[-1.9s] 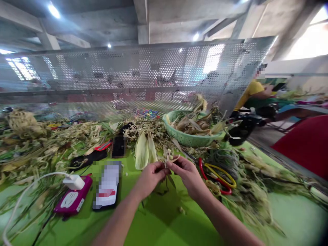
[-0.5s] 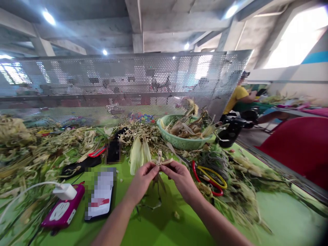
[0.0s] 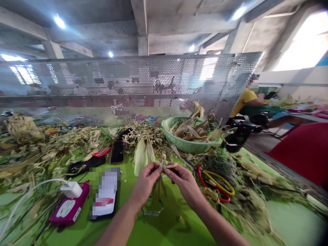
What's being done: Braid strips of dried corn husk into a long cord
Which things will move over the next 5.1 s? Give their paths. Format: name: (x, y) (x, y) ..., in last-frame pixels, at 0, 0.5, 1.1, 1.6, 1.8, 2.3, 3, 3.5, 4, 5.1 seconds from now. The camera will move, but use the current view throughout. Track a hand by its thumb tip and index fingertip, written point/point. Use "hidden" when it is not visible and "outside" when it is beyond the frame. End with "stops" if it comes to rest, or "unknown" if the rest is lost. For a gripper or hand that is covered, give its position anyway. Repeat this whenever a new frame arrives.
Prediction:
knotted corn husk piece: (163, 166) (157, 164) hidden hidden hidden hidden hidden hidden hidden hidden
pale tan corn husk strip: (175, 150) (175, 150) (175, 150) (175, 150) (175, 150) (173, 149) (175, 142) (166, 155) (168, 160) (165, 161)
left hand: (163, 168)/(166, 167) (153, 159)/(156, 161) (149, 158)/(151, 161) (153, 162)/(156, 164) (153, 163)/(155, 164) (154, 163)/(156, 165) (154, 163)/(156, 162) (161, 166)/(162, 170) (164, 168)/(164, 173) (160, 168)/(161, 171)
right hand: (165, 169)/(162, 167) (162, 171)/(165, 178) (163, 123)/(163, 120) (181, 155)/(178, 153) (180, 155)/(179, 155) (177, 152)/(176, 152) (175, 143)/(175, 145) (163, 161)/(162, 163) (163, 166)/(167, 170) (161, 172)/(165, 176)

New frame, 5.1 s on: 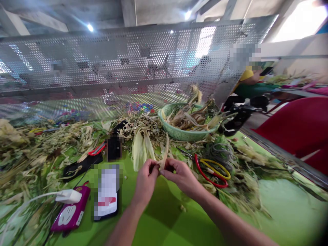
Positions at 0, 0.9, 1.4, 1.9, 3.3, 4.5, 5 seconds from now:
pale tan corn husk strip: (165, 156) (192, 135) (166, 156) (168, 161) (148, 151) (146, 149) (139, 146)
left hand: (161, 165)/(161, 167) (151, 158)/(153, 162) (160, 164)/(162, 164) (166, 167)/(169, 168) (153, 159)/(155, 160) (150, 159)/(150, 162) (142, 157)/(147, 161)
right hand: (162, 169)/(166, 172) (188, 156)/(190, 157) (162, 166)/(164, 163) (167, 159)/(164, 166) (172, 153)/(168, 156) (162, 171)/(163, 172) (194, 176)/(193, 176)

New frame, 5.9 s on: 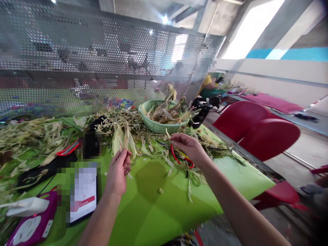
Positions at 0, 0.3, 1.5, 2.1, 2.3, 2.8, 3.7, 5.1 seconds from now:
pale tan corn husk strip: (126, 141) (124, 141) (123, 143) (137, 146) (132, 146) (136, 150) (139, 152) (123, 126)
pinkish-brown corn husk: hidden hidden (171, 102) (144, 141) (131, 144) (139, 141) (141, 143) (175, 122)
small pale green husk scrap: (168, 135) (155, 133) hidden hidden hidden hidden hidden hidden
left hand: (127, 150)/(131, 155) (126, 149)/(130, 154) (127, 148)/(131, 153) (141, 152)/(144, 150) (138, 151)/(140, 150) (140, 153)/(141, 150) (143, 155)/(144, 150) (130, 131)/(121, 128)
right hand: (173, 142)/(171, 139) (159, 145)/(155, 142) (179, 104)/(179, 107) (154, 146)/(155, 148) (140, 156)/(142, 155) (143, 155)/(144, 154) (145, 155)/(147, 156) (179, 134)/(176, 136)

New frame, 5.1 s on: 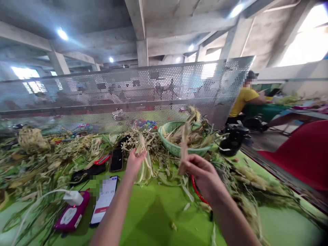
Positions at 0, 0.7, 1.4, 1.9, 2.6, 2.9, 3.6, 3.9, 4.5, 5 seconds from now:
pale tan corn husk strip: (140, 146) (158, 169) (161, 174) (157, 164) (110, 160) (134, 159) (156, 165) (156, 168) (149, 163) (155, 166)
pinkish-brown corn husk: (184, 148) (161, 160) (161, 164) (162, 163) (192, 156) (182, 160) (163, 168) (165, 167) (161, 170) (157, 173)
narrow pinkish husk offcut: (143, 145) (148, 153) stops
left hand: (145, 152)/(139, 148) (162, 173)/(162, 174) (163, 177)/(164, 176) (161, 174)/(162, 175) (122, 158)/(122, 160) (141, 163)/(142, 164) (161, 173)/(162, 172) (163, 175)/(164, 174) (155, 170)/(159, 169) (161, 174)/(164, 169)
right hand: (188, 162)/(187, 163) (162, 177)/(163, 178) (167, 182)/(166, 185) (165, 173)/(166, 175) (190, 157)/(192, 160) (181, 160)/(181, 163) (164, 173)/(166, 173) (164, 172)/(166, 172) (159, 177)/(160, 178) (157, 181)/(156, 178)

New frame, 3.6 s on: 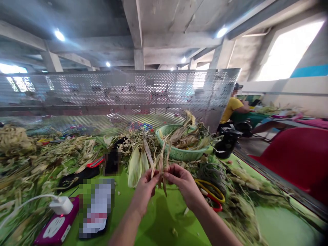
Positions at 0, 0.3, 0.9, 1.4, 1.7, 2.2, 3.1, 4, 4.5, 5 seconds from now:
pale tan corn husk strip: (155, 166) (156, 168) (147, 164) (154, 167) (137, 164) (134, 163) (137, 163) (146, 160) (146, 162) (163, 178)
pinkish-brown corn husk: (162, 168) (165, 167) (160, 171) (156, 174) (142, 171) (140, 171) (142, 168) (146, 164) (146, 165) (163, 178)
left hand: (161, 174)/(161, 173) (163, 175)/(163, 175) (154, 171)/(158, 170) (160, 175)/(164, 170) (144, 165)/(146, 164) (141, 164)/(144, 160) (146, 166)/(149, 166) (148, 166)/(151, 174) (144, 165)/(147, 177) (165, 177)/(166, 184)
right hand: (165, 173)/(166, 173) (164, 172)/(166, 173) (159, 178)/(160, 179) (157, 183)/(156, 180) (160, 175)/(159, 175) (153, 184)/(154, 183) (152, 182)/(150, 183) (154, 199)/(154, 207) (151, 192)/(149, 190) (161, 177)/(155, 175)

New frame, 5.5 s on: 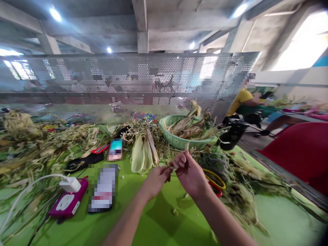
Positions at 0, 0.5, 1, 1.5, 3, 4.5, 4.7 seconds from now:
pale tan corn husk strip: (173, 166) (173, 170) (168, 166) (179, 170) (176, 175) (170, 170) (165, 170)
pinkish-brown corn husk: (173, 166) (173, 170) (167, 167) (178, 170) (175, 175) (170, 170) (165, 170)
left hand: (173, 168)/(170, 179) (173, 174)/(169, 182) (167, 162)/(167, 171) (172, 168)/(171, 181) (175, 172)/(174, 184) (168, 163)/(167, 173) (160, 157)/(160, 167)
right hand: (186, 149)/(184, 162) (180, 153)/(181, 166) (174, 155)/(175, 170) (192, 150)/(191, 163) (190, 155)/(191, 172) (183, 155)/(186, 169) (177, 157)/(179, 172)

